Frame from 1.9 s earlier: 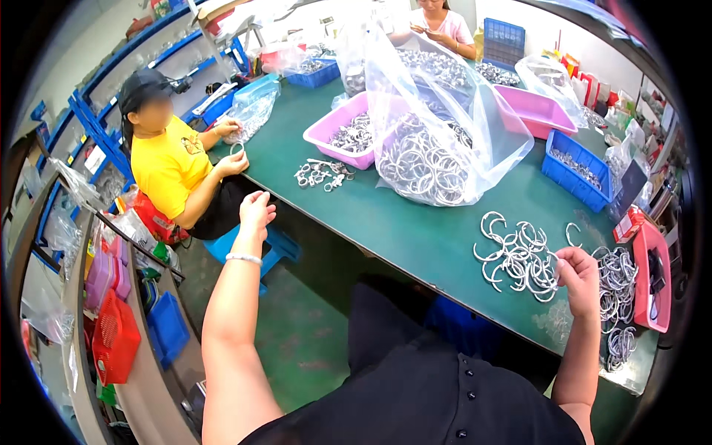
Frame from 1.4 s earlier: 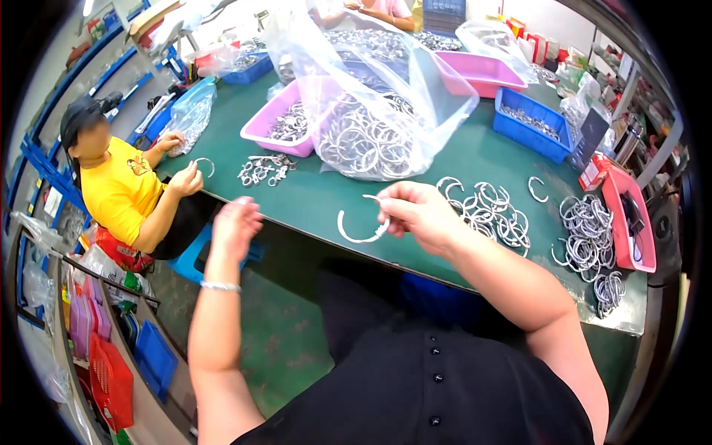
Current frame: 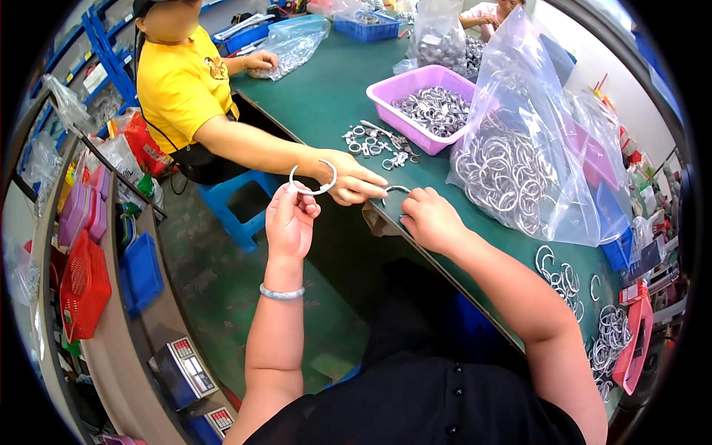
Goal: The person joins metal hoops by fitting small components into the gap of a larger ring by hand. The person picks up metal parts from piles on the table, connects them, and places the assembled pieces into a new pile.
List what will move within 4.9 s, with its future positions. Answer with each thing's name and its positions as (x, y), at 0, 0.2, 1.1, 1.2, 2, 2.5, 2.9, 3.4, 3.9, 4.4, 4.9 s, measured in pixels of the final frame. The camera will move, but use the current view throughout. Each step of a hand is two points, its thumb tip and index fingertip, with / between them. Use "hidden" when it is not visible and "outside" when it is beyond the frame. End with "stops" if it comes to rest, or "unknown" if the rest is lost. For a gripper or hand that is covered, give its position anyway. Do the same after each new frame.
open silver hinged ring: (313, 178) (312, 174) (298, 99) (298, 99) hidden hidden hidden hidden hidden hidden hidden
open silver hinged ring: (396, 194) (410, 205) (459, 241) (461, 245) (468, 265) (514, 281) (524, 297) (523, 300) (524, 301) (506, 307) (515, 307)
left hand: (290, 185)/(300, 188) (290, 183)/(301, 183) (342, 155)/(331, 138) (350, 157)/(347, 145) (448, 268)/(451, 251) (506, 299)/(512, 294) (523, 296)/(525, 306) (524, 301)/(524, 308) (518, 302)/(523, 297) (514, 299)/(521, 295) (514, 298)/(521, 295)
right hand: (407, 221)/(409, 213) (423, 231)/(426, 225) (464, 270)/(465, 268) (468, 273)/(467, 270) (492, 288)/(490, 285) (542, 317)/(539, 308) (553, 311)/(547, 301) (549, 315)/(546, 305) (550, 320)/(547, 314) (529, 343)/(539, 337) (539, 336)/(549, 330)

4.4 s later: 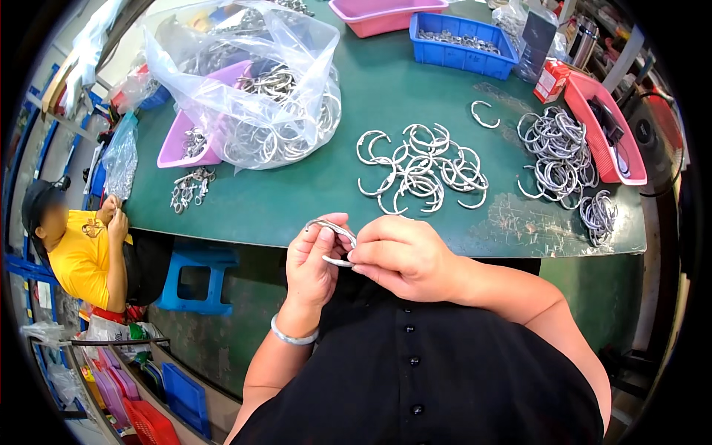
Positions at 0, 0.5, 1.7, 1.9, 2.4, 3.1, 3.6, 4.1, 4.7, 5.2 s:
open silver hinged ring: (333, 239) (337, 234) (353, 226) (354, 226) (520, 123) hidden hidden hidden hidden hidden
open silver hinged ring: (484, 115) (484, 115) (484, 115) (484, 115) (484, 115) (484, 115) (482, 112) (439, 163) (352, 213) (355, 228)
left hand: (326, 229)/(340, 216) (323, 230)/(337, 217) (351, 248)/(351, 243) (348, 240)/(354, 238) (345, 226)/(352, 220) (341, 222)/(343, 214) (355, 221)/(356, 213) (356, 217)/(358, 208) (329, 225)/(336, 221) (331, 237)/(339, 237)
right hand: (362, 267)/(360, 257) (369, 253)/(367, 241) (372, 223)/(366, 231) (377, 221)/(371, 233) (540, 135)/(537, 140) (532, 119)/(537, 119) (486, 123)/(491, 122) (450, 162)/(448, 157) (400, 229)/(386, 214) (588, 233)/(607, 212)

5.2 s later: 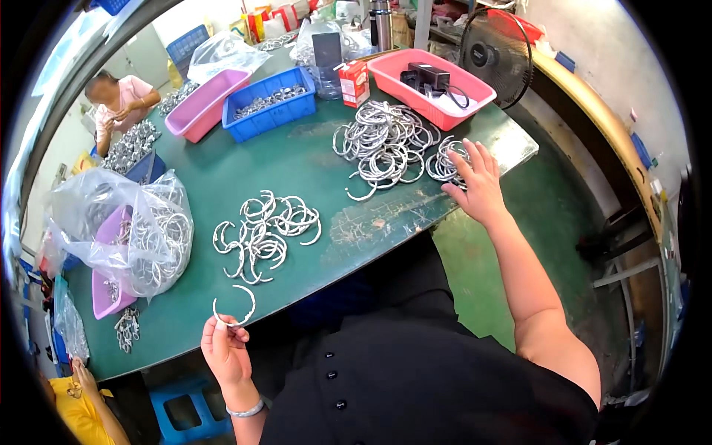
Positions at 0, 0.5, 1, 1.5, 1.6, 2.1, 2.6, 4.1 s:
open silver hinged ring: (235, 307) (221, 345) (234, 345) (236, 336) (233, 341) (207, 353) (194, 324) (206, 304)
left hand: (218, 322)/(224, 319) (209, 360)/(214, 358) (223, 358)/(227, 355) (227, 348)/(231, 344) (222, 357)/(227, 353) (199, 368)/(203, 364) (186, 348)/(189, 341) (195, 323)/(201, 317)
right hand: (448, 183)/(452, 153) (437, 181)/(435, 164) (447, 180)/(444, 159) (300, 433)/outside outside outside (216, 295)/(214, 299) (223, 289)/(226, 299)

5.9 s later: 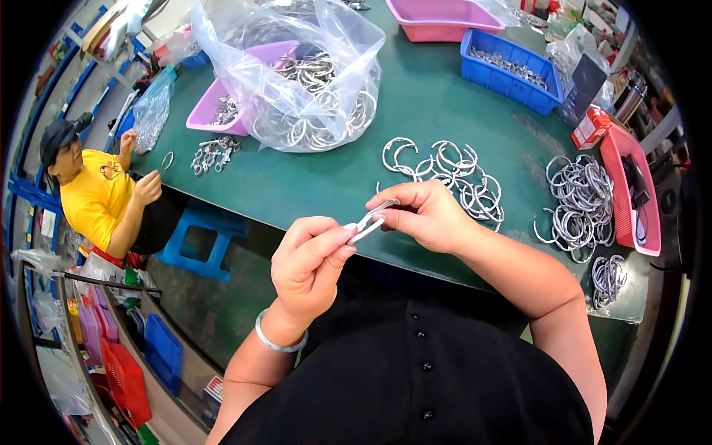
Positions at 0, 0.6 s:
open silver hinged ring: (372, 219) (352, 212)
left hand: (349, 243)/(349, 227) (325, 236)/(322, 229)

